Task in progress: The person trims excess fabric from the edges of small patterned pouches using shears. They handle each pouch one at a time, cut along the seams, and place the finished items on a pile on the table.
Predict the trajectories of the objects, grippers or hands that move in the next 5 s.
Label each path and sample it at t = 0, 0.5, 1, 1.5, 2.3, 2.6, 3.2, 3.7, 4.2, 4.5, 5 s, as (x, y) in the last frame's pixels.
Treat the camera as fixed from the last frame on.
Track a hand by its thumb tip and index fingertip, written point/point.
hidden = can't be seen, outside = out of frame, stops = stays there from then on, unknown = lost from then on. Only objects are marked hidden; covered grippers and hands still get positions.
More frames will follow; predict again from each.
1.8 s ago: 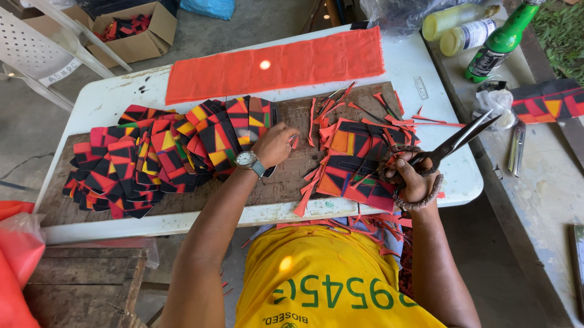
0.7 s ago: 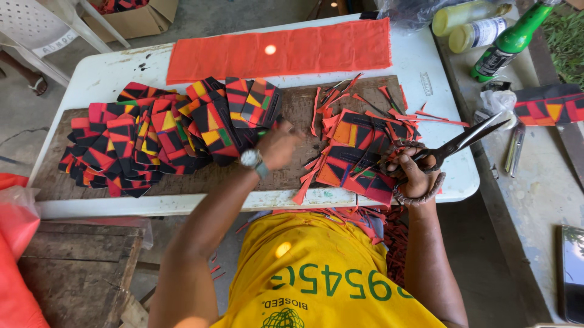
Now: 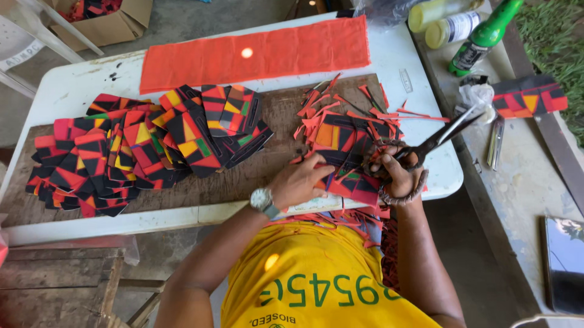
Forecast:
large metal shears: (422, 151) (404, 150) (403, 155) (323, 190) (327, 178) (332, 177) (351, 167) (365, 154) (335, 157) (330, 150) (328, 153)
patterned zipper pouch with orange corner: (345, 175) (333, 134) (361, 98) (302, 92) (290, 129) (292, 134) (316, 150) (328, 156) (300, 174) (294, 162) (292, 162)
patterned zipper pouch with green patch: (351, 137) (361, 110) (367, 98) (375, 82) (325, 122) (334, 119) (354, 111) (351, 100) (360, 135) (344, 121) hidden
left hand: (325, 199)/(331, 171) (306, 134)/(292, 121) (344, 126)/(339, 122) (308, 103)/(308, 84) (297, 137)/(301, 118) (298, 145)/(303, 123) (319, 159)/(329, 133) (329, 167)/(341, 142) (299, 183)/(308, 159) (293, 171)/(300, 148) (291, 172)/(300, 152)
right hand: (388, 157)/(389, 153) (375, 158)/(372, 156) (366, 169)/(368, 160) (316, 212)/(307, 203) (321, 194)/(310, 196) (320, 190)/(311, 197) (335, 169)/(320, 161) (355, 167)/(341, 151) (330, 178)/(314, 179) (327, 167)/(313, 159) (326, 171)/(316, 153)

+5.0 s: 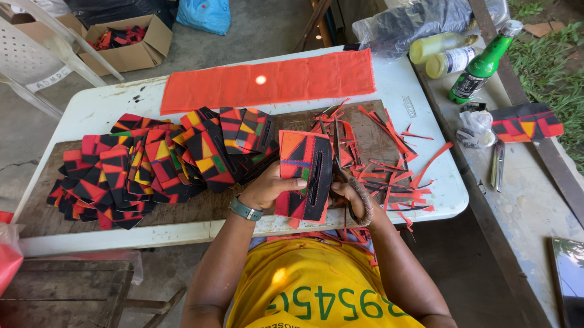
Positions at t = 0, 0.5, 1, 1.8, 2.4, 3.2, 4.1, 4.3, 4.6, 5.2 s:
large metal shears: (339, 169) (335, 170) (334, 175) (340, 141) (412, 129) (373, 165) (385, 141) (377, 146) (347, 177) (345, 176)
patterned zipper pouch with orange corner: (305, 175) (301, 180) (300, 184) (290, 197) (288, 195) (286, 191) (287, 191) (288, 192) (288, 188) (281, 189)
patterned zipper pouch with green patch: hidden hidden hidden (324, 165) (369, 124) (403, 160) stops
left hand: (304, 184)/(313, 166) (301, 188)/(308, 170) (301, 192)/(308, 172) (290, 205)/(295, 190) (289, 202)/(294, 185) (289, 198)/(289, 186) (291, 198)/(291, 190) (291, 198)/(291, 191) (290, 195)/(288, 189) (286, 197)/(284, 182)
right hand: (337, 186)/(327, 169) (335, 186)/(309, 186) (336, 186)/(323, 190) (338, 152)/(350, 137) (397, 119)/(404, 112) (363, 169)/(368, 164) (366, 155)/(370, 158) (352, 163)/(356, 160) (326, 187)/(332, 188) (326, 189)/(330, 191)

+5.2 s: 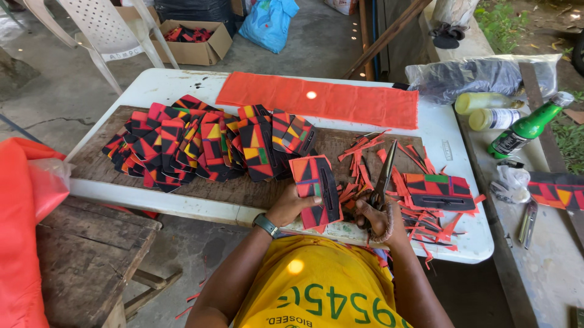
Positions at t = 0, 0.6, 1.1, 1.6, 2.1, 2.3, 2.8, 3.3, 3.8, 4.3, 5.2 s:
large metal shears: (379, 194) (379, 192) (384, 190) (388, 192) (366, 203) (354, 199) (356, 192) (355, 193) (356, 194) (355, 197) (359, 199)
patterned zipper pouch with orange corner: (316, 191) (322, 190) (323, 187) (336, 173) (315, 118) (319, 117) (329, 124) (331, 125) (330, 126) (334, 134) (338, 155)
left hand: (318, 200)/(320, 186) (323, 206)/(321, 194) (328, 201)/(328, 192) (342, 200)/(354, 184) (329, 145)/(330, 124) (333, 144)/(334, 122) (342, 151)/(343, 136) (343, 152)/(343, 141) (343, 153)/(344, 140) (336, 140)/(336, 137) (339, 156)/(340, 151)
right hand: (359, 201)/(360, 205) (358, 199)/(360, 205) (359, 200)/(363, 201) (359, 199)/(362, 196) (351, 218)/(348, 220) (347, 217)/(340, 200) (345, 204)/(344, 192) (346, 202)/(344, 191) (346, 201)/(341, 199) (342, 205)/(339, 204) (345, 201)/(341, 201)

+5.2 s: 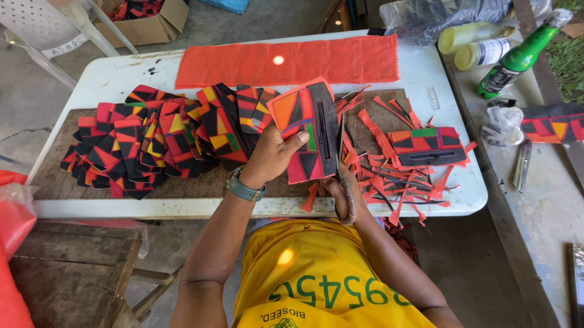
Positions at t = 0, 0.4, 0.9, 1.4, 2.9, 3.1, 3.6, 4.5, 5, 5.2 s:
large metal shears: (339, 173) (338, 172) (340, 168) (341, 170) (376, 151) (380, 150) (362, 153) (335, 163) stops
patterned zipper pouch with orange corner: (305, 131) (303, 134) (306, 141) (309, 156) (324, 160) (327, 160) (286, 115) (284, 117) (289, 119) (290, 119)
left hand: (305, 132)/(307, 125) (308, 136)/(309, 133) (308, 144)/(313, 126) (310, 155)/(316, 143) (321, 189)/(331, 164) (330, 208)/(337, 170) (304, 130)/(302, 113) (315, 127)/(314, 113) (319, 129)/(320, 117) (319, 128)/(321, 117)
right hand: (324, 178)/(321, 179) (325, 179)/(321, 180) (327, 176)/(322, 182) (328, 178)/(323, 175) (355, 156)/(351, 153) (356, 155)/(354, 151) (347, 169)/(337, 162) (325, 177)/(322, 167) (326, 171)/(323, 176) (325, 172)/(322, 181)

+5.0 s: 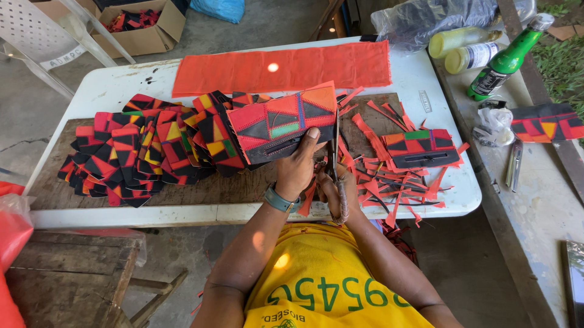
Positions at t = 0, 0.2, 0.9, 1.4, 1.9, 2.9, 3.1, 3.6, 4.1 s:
large metal shears: (333, 167) (333, 168) (339, 167) (347, 168) (367, 161) (340, 171) (340, 171) (340, 176) (339, 178)
patterned zipper pouch with orange corner: (284, 124) (285, 124) (294, 137) (299, 141) (294, 127) (295, 118) (295, 121) (297, 115) (300, 111)
left hand: (313, 133)/(314, 121) (313, 132)/(315, 122) (320, 149)/(325, 143) (321, 154)/(325, 146) (307, 152)/(308, 137) (307, 140)/(309, 126) (307, 142)/(309, 128) (306, 139)/(308, 126) (306, 136)/(308, 118)
right hand: (321, 175)/(318, 179) (320, 176)/(318, 185) (326, 175)/(320, 176) (335, 174)/(329, 176) (344, 171)/(339, 177) (328, 189)/(323, 173) (328, 188)/(323, 177) (329, 188)/(326, 185) (326, 185)/(324, 187)

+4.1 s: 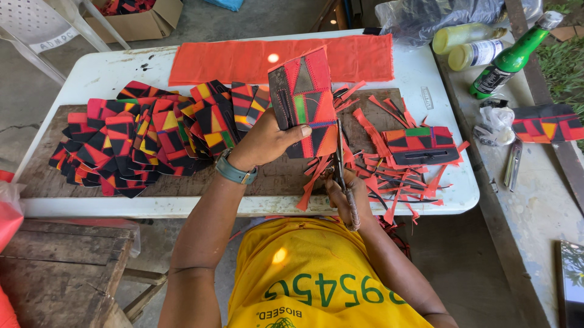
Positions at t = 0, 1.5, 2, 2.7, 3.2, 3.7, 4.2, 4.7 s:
large metal shears: (340, 173) (348, 171) (348, 165) (353, 160) (361, 160) (405, 131) (338, 162) (331, 161)
patterned zipper pouch with orange corner: (304, 104) (317, 138) (321, 147) (323, 161) (317, 164) (321, 148) (277, 117) (285, 121)
left hand: (309, 130)/(312, 112) (316, 137)/(317, 124) (319, 145)/(321, 130) (323, 159)/(326, 144) (319, 163)/(325, 147) (332, 186)/(332, 138) (312, 124)/(309, 109) (320, 125)/(319, 117)
right hand: (327, 181)/(325, 182) (328, 180)/(325, 184) (329, 172)/(324, 160) (333, 168)/(324, 155) (346, 169)/(340, 179) (366, 142)/(367, 137) (326, 176)/(318, 165) (321, 173)/(318, 155)

